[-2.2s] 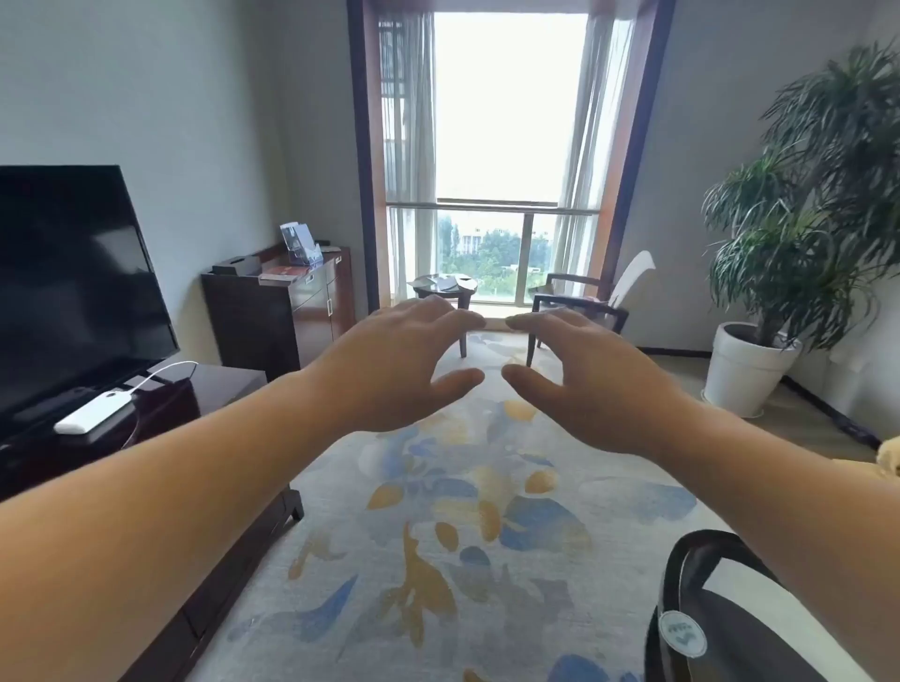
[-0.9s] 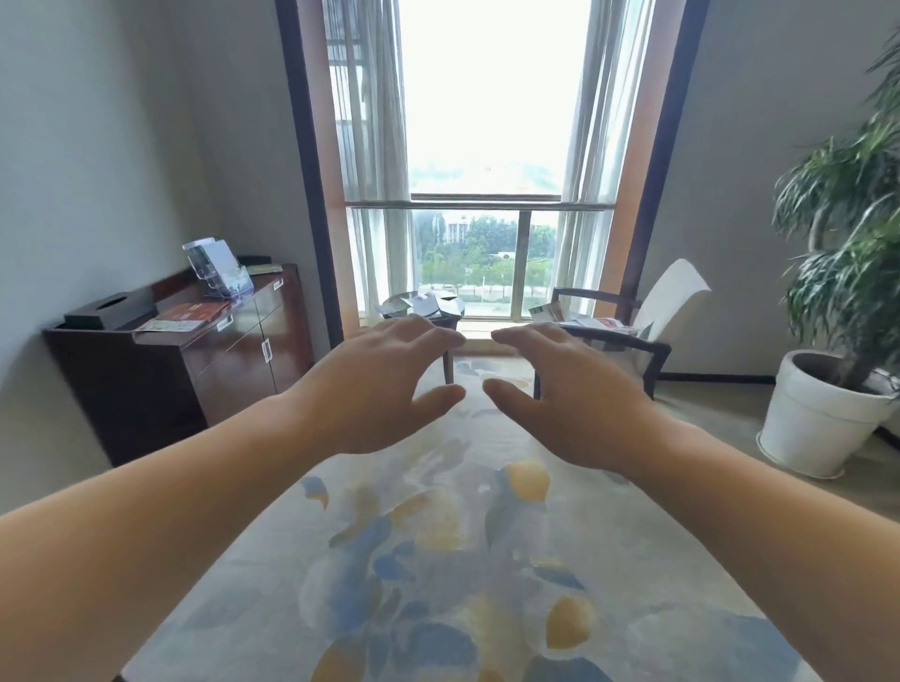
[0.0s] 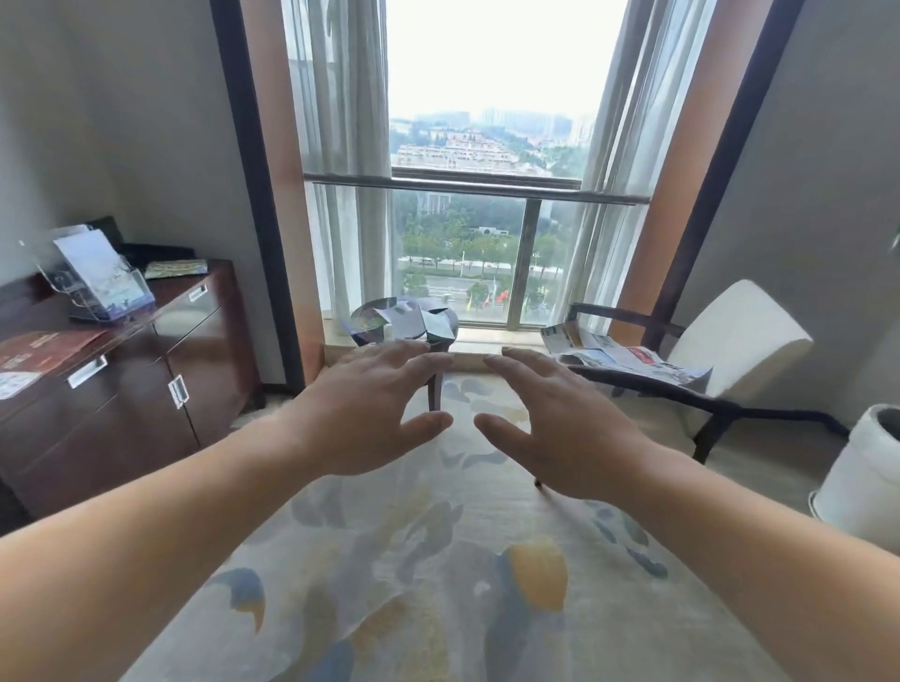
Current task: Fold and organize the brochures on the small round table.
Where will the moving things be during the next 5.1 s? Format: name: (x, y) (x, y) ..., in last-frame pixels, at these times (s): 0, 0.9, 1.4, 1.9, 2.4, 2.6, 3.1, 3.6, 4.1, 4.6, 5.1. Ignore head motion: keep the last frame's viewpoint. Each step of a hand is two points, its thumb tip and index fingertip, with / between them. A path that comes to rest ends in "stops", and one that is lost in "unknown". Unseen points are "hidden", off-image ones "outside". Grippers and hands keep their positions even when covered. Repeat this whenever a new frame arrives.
left hand: (451, 411)/(453, 349) (423, 261)/(423, 244) (415, 249)/(418, 238) (425, 246)/(425, 240) (420, 262)/(421, 259) (420, 272)/(420, 270) (429, 313)/(421, 302) (421, 325)/(413, 325) (415, 306)/(418, 305) (435, 323)/(431, 316) (437, 335)/(432, 330)
right hand: (473, 409)/(481, 345) (432, 254)/(434, 238) (420, 242)/(423, 233) (426, 240)/(428, 236) (422, 256)/(426, 254) (422, 265)/(426, 265) (428, 301)/(432, 304) (430, 303)/(433, 306) (426, 303)/(430, 300) (434, 330)/(435, 315) (437, 337)/(436, 318)

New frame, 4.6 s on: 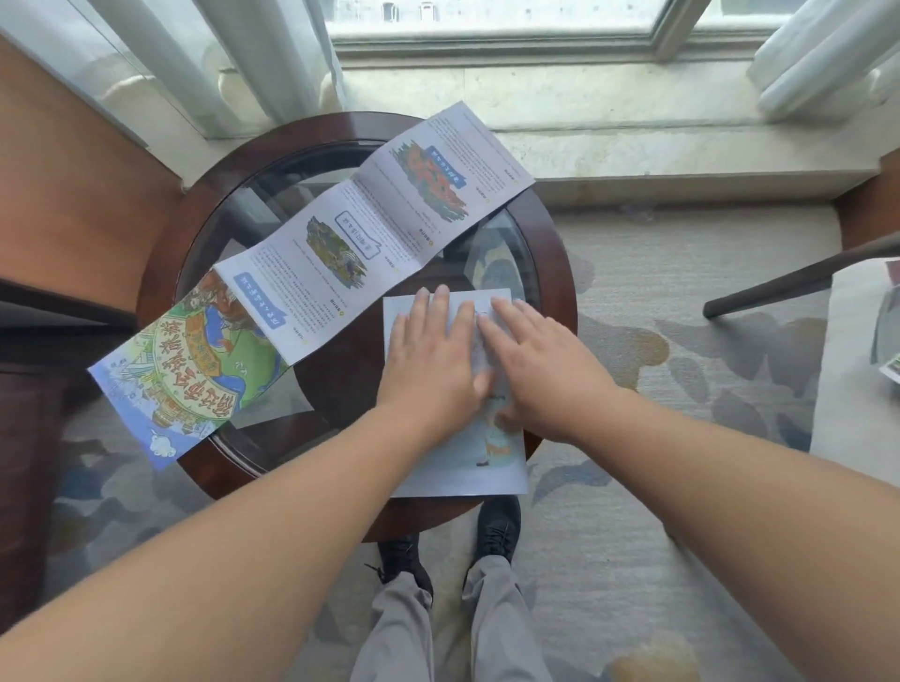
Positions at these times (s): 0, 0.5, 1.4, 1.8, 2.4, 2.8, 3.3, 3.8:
pale blue watercolor brochure: (453, 394) (455, 391) (418, 389) stops
colorful cartoon map brochure: (321, 267) (321, 267) (295, 276) (299, 272) (199, 207) (291, 261) (258, 288) (223, 303)
left hand: (484, 356)/(462, 292) (499, 429)/(474, 364) (290, 338)/(226, 282) (296, 362)/(270, 295) (299, 280)/(289, 181) (339, 314)/(325, 254) (323, 276)/(301, 235) (319, 287)/(285, 239)
right hand: (486, 411)/(480, 304) (494, 411)/(486, 301) (366, 308)/(389, 237) (352, 344)/(359, 249) (308, 325)/(301, 326) (384, 281)/(371, 205) (323, 322)/(310, 253) (313, 340)/(294, 230)

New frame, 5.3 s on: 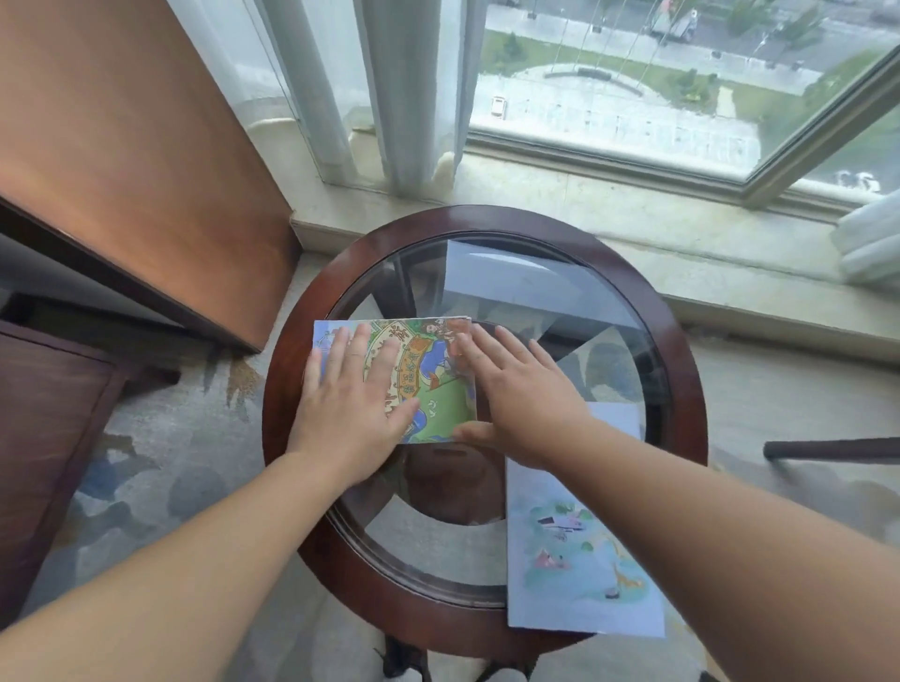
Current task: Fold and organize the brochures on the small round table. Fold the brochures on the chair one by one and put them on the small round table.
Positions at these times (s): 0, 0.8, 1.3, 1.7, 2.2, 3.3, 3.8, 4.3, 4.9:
left hand: (415, 393)/(390, 329) (578, 529)/(556, 434) outside unknown
right hand: (445, 427)/(460, 321) (575, 510)/(617, 413) outside unknown

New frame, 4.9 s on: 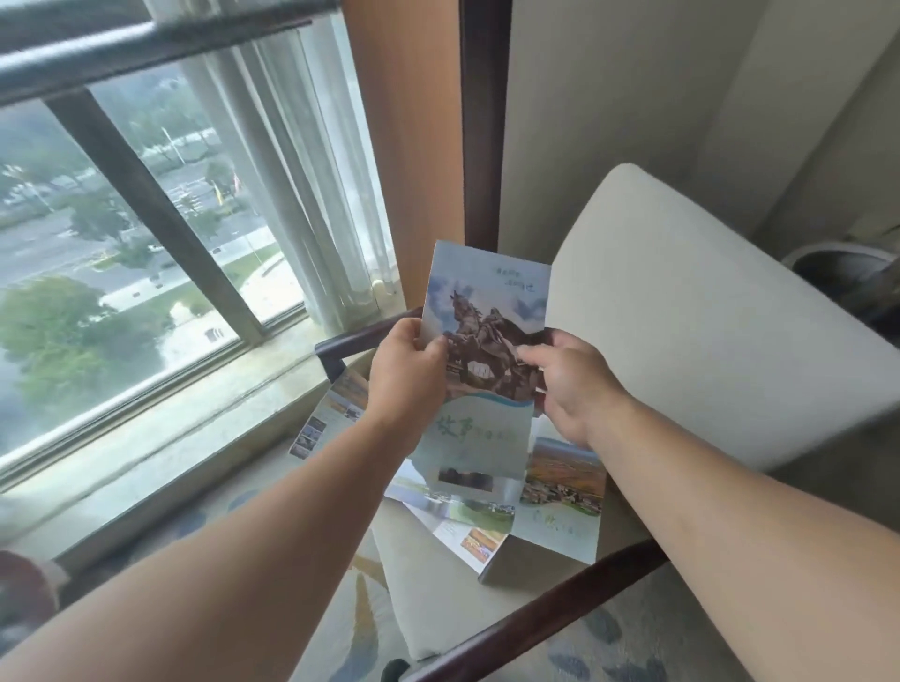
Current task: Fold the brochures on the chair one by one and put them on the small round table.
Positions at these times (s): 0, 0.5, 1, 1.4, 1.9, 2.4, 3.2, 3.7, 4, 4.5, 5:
horse statue cover brochure: (484, 359) (432, 344) (360, 357) (266, 374) outside outside outside outside outside outside outside
left hand: (441, 333)/(448, 335) (374, 315)/(377, 313) (203, 363)/(216, 331) (29, 416)/(24, 392) outside outside outside outside outside outside outside
right hand: (516, 354)/(507, 341) (456, 328)/(432, 311) (345, 356)/(327, 328) (187, 362)/(218, 318) outside outside outside outside outside outside outside

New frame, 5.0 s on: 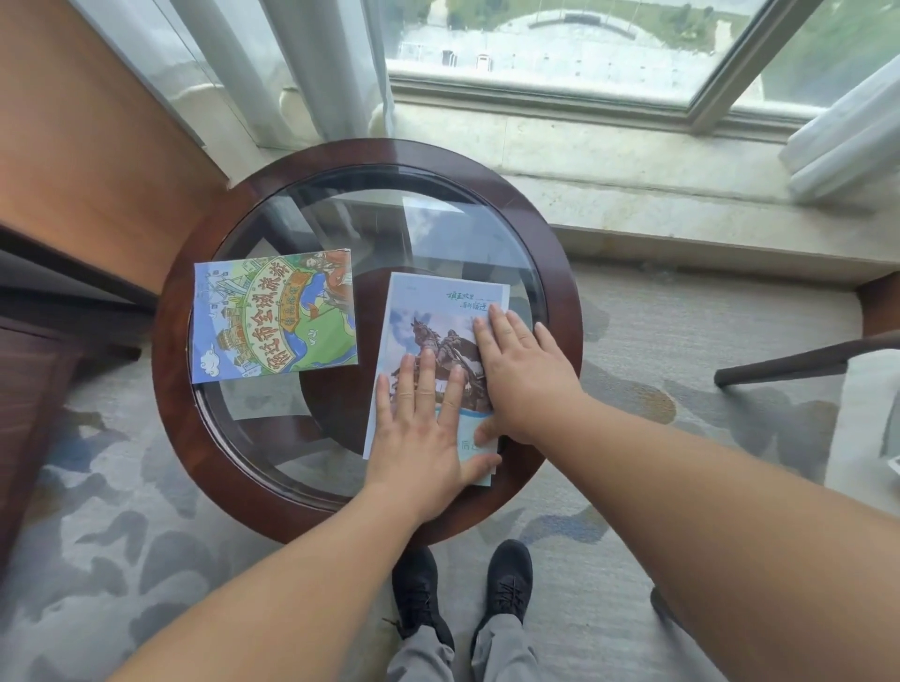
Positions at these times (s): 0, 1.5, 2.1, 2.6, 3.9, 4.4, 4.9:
horse statue cover brochure: (442, 377) hidden hidden hidden hidden (477, 404) (477, 404)
left hand: (499, 447)/(453, 361) outside outside outside unknown
right hand: (466, 425)/(480, 305) outside outside outside unknown

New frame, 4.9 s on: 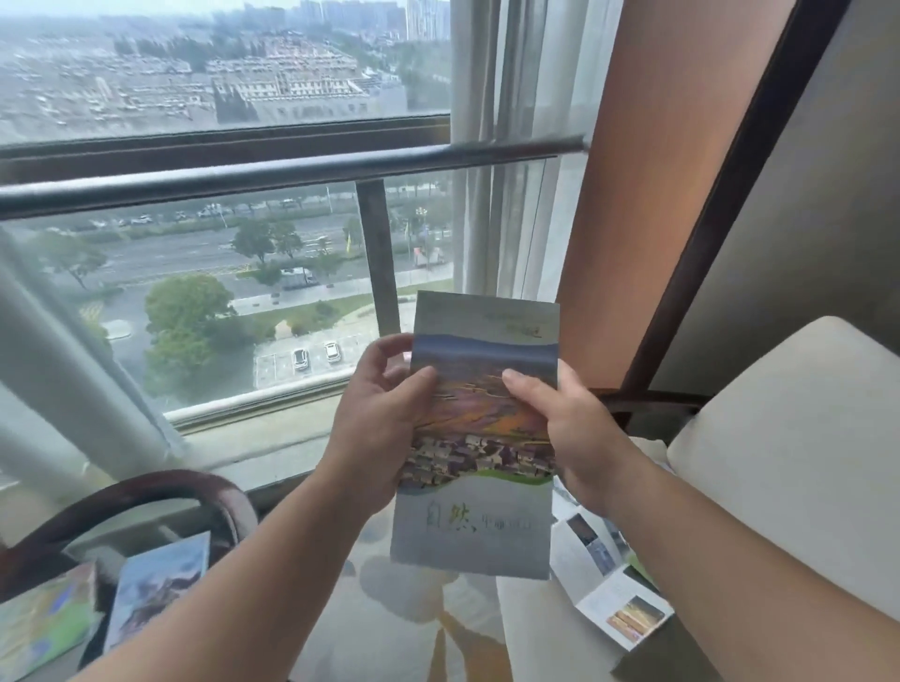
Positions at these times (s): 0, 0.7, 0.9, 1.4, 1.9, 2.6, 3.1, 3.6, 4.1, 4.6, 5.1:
autumn fields and village brochure: (478, 433) (158, 457) (83, 493) outside (108, 618) (158, 614) (153, 612) (147, 609) (143, 608) (133, 587) (133, 587)
left hand: (438, 374)/(425, 346) (20, 437)/(29, 416) outside outside (76, 596)/(58, 575) (144, 598)/(113, 575) (192, 598)/(173, 557) (180, 639)/(172, 588) (199, 642)/(177, 587) (184, 607)/(180, 576) (325, 520)/(339, 492)
right hand: (500, 372)/(507, 353) (129, 403)/(151, 362) (46, 449)/(21, 432) outside (129, 572)/(144, 542) (182, 587)/(197, 534) (176, 636)/(175, 550) (172, 635)/(178, 547) (178, 634)/(186, 544) (161, 600)/(182, 542) (342, 532)/(357, 506)

